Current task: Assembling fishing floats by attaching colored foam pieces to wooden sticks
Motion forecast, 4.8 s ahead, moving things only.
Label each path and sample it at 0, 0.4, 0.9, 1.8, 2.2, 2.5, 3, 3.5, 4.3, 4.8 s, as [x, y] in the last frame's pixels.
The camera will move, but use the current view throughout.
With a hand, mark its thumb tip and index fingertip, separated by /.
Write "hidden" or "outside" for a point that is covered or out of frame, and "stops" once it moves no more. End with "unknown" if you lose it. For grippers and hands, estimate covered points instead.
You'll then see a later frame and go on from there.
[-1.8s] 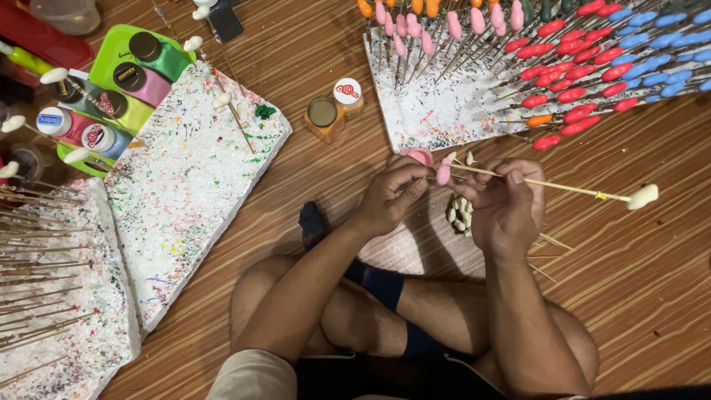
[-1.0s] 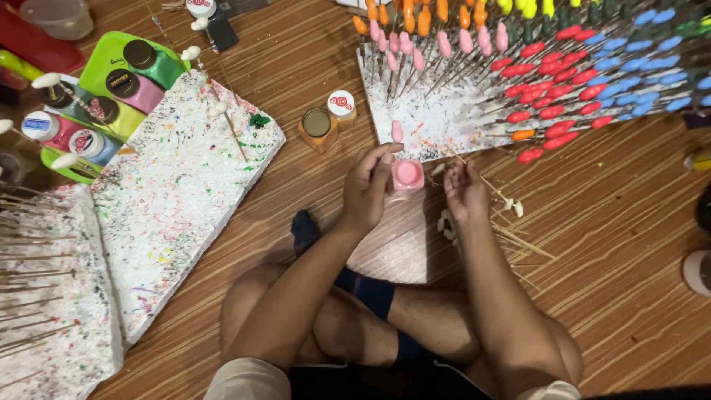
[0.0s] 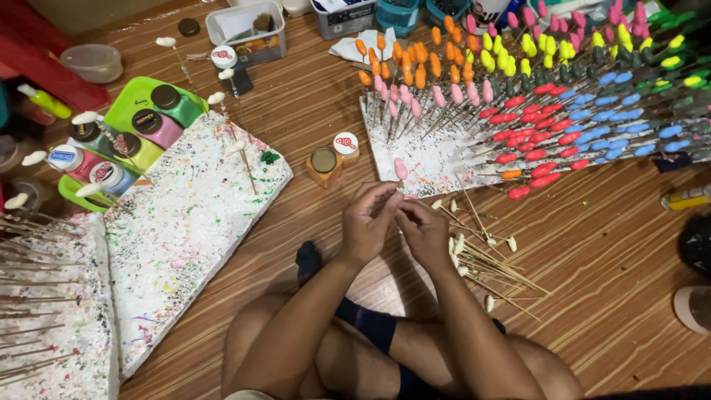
pink float on wooden stick: [400, 171] [410, 162] [373, 117] [366, 76] [368, 79] [368, 82] [370, 75] [365, 80] [363, 83] [365, 90]
left hand: [400, 196]/[398, 184] [404, 200]/[401, 185] [377, 154]/[377, 149] [370, 106]/[371, 103] [372, 108]/[371, 104] [371, 110]/[370, 106] [370, 106]/[369, 100] [365, 109]/[367, 104] [366, 109]/[367, 109] [375, 159]/[372, 149]
right hand: [392, 213]/[393, 204] [402, 209]/[400, 205] [445, 201]/[451, 189] [430, 202]/[436, 189] [429, 204]/[436, 190] [430, 201]/[432, 191] [407, 181]/[411, 158] [418, 167]/[421, 161] [412, 164]/[417, 153] [450, 209]/[452, 188]

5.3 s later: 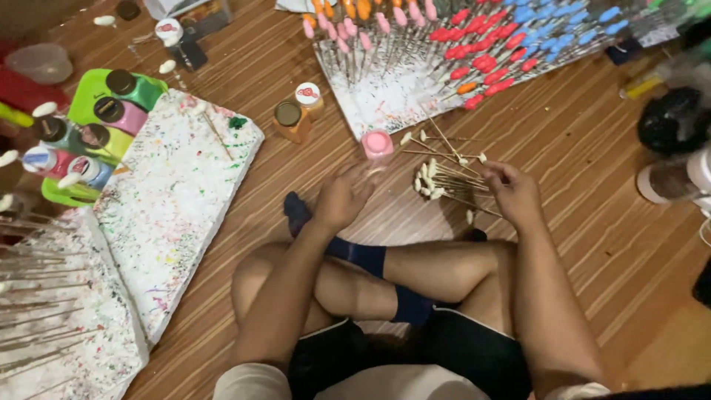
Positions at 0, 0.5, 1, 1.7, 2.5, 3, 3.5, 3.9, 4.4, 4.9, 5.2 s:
white float on wooden stick: hidden hidden hidden hidden hidden hidden hidden hidden [418, 195] [408, 184] [435, 146]
left hand: [374, 183]/[371, 163] [384, 186]/[387, 169] [384, 189]/[388, 173] [383, 190]/[385, 173] [382, 191]/[385, 175] [380, 194]/[386, 176] [384, 194]/[388, 178] [398, 190]/[402, 173] [404, 197]/[405, 171] [351, 140]/[364, 140] [353, 141]/[364, 141]
right hand: [485, 176]/[486, 165] [451, 179]/[449, 166] [431, 190]/[430, 174] [429, 189]/[433, 174] [429, 186]/[437, 174] [427, 188]/[434, 174] [432, 181]/[441, 176] [441, 179]/[441, 166] [413, 201]/[437, 188] [421, 178]/[401, 166] [429, 145]/[421, 136]

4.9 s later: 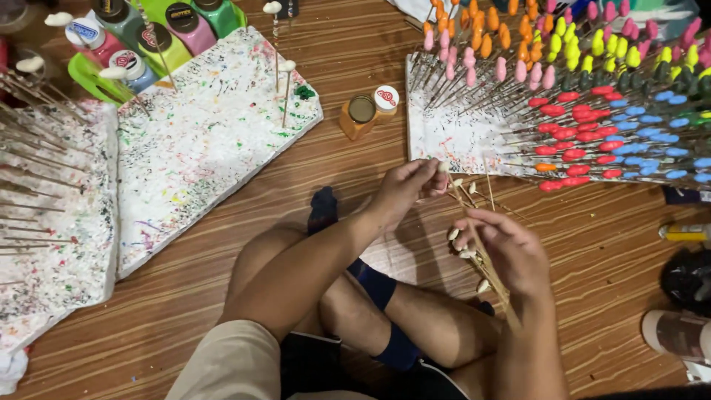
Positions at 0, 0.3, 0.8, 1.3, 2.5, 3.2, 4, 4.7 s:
white float on wooden stick: [472, 228] [512, 198] [518, 191] [516, 180] [411, 224] [434, 230] stops
left hand: [433, 162]/[443, 166] [431, 162]/[439, 165] [434, 177]/[440, 178] [435, 166]/[436, 167] [378, 191]/[371, 189] [401, 198]/[388, 193] [404, 199]/[390, 194] [405, 206]/[392, 202]
right hand: [489, 229]/[472, 208] [507, 199]/[500, 186] [510, 196]/[500, 190] [546, 206]/[538, 198] [517, 263]/[516, 251] [467, 237]/[474, 231] [472, 230]/[486, 227] [475, 224]/[489, 223]

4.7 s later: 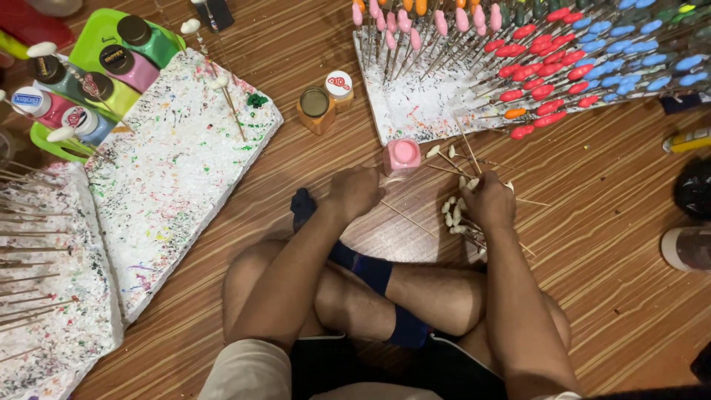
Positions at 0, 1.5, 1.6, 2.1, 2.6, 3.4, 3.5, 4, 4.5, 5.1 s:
float on wooden stick: [474, 184] [409, 149] [403, 147] [408, 143] [412, 155] [419, 157] [419, 158] [415, 157] [415, 156] [417, 161]
left hand: [383, 193]/[370, 191] [396, 139]/[402, 135] [389, 134]/[406, 131] [394, 131]/[414, 156] [412, 188]/[420, 197] [418, 179]/[425, 188] [419, 179]/[427, 187] [424, 162]/[430, 168] [429, 171]/[434, 176] [427, 179]/[428, 180]
right hand: [464, 191]/[478, 186] [476, 158]/[464, 150] [486, 155]/[474, 147] [496, 152]/[485, 147] [446, 162]/[441, 173] [445, 159]/[437, 166] [445, 160]/[437, 168] [459, 178]/[447, 175] [461, 203]/[460, 193] [429, 186]/[426, 165]

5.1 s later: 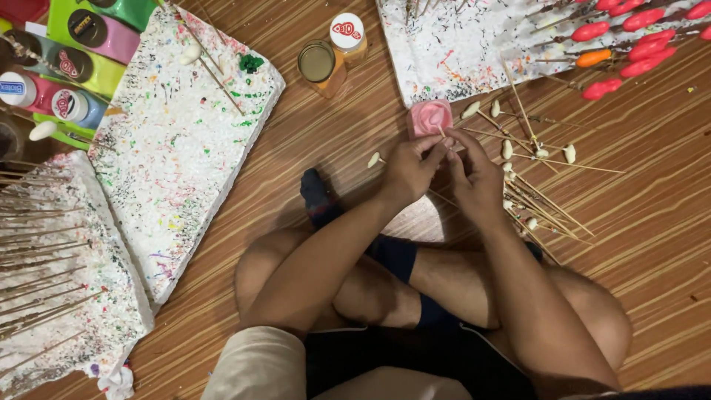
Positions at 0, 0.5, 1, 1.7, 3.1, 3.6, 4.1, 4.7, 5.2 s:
float on wooden stick: [437, 122] [436, 122] [437, 122] [441, 123] [437, 122] [438, 118] [438, 128] [458, 111] [458, 116]
left hand: [449, 143]/[451, 143] [428, 147]/[409, 149] [422, 139]/[415, 103] stops
right hand: [450, 155]/[445, 130] [454, 154]/[447, 135] [454, 148]/[450, 131] [459, 151]/[457, 133] [450, 154]/[445, 138] [454, 151]/[449, 132] [454, 158]/[449, 143] [469, 150]/[465, 136] [467, 150]/[463, 138]

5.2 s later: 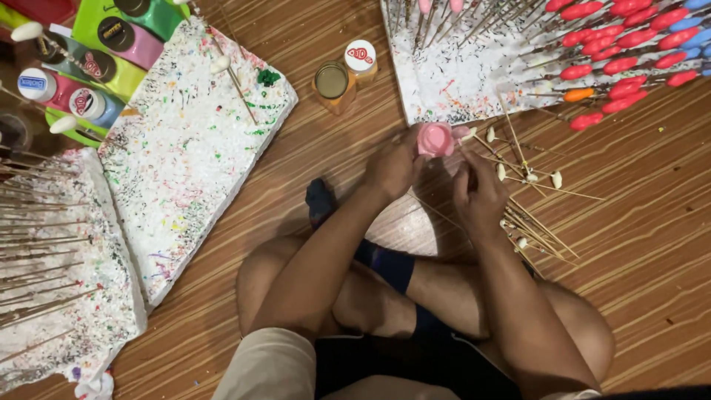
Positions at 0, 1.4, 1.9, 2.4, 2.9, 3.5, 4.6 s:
float on wooden stick: [459, 133] [442, 142] [447, 138] [443, 139] [445, 138] stops
left hand: [425, 157]/[418, 125] [425, 158]/[420, 126] [425, 157]/[419, 126] [425, 156]/[422, 125] [426, 156]/[422, 125] [454, 175]/[456, 151] [454, 178]/[456, 158]
right hand: [466, 165]/[463, 154] [454, 166]/[452, 155] [456, 167]/[454, 157] [451, 165]/[448, 157] [456, 165]/[457, 151] [458, 171]/[465, 148] [457, 176]/[458, 163]

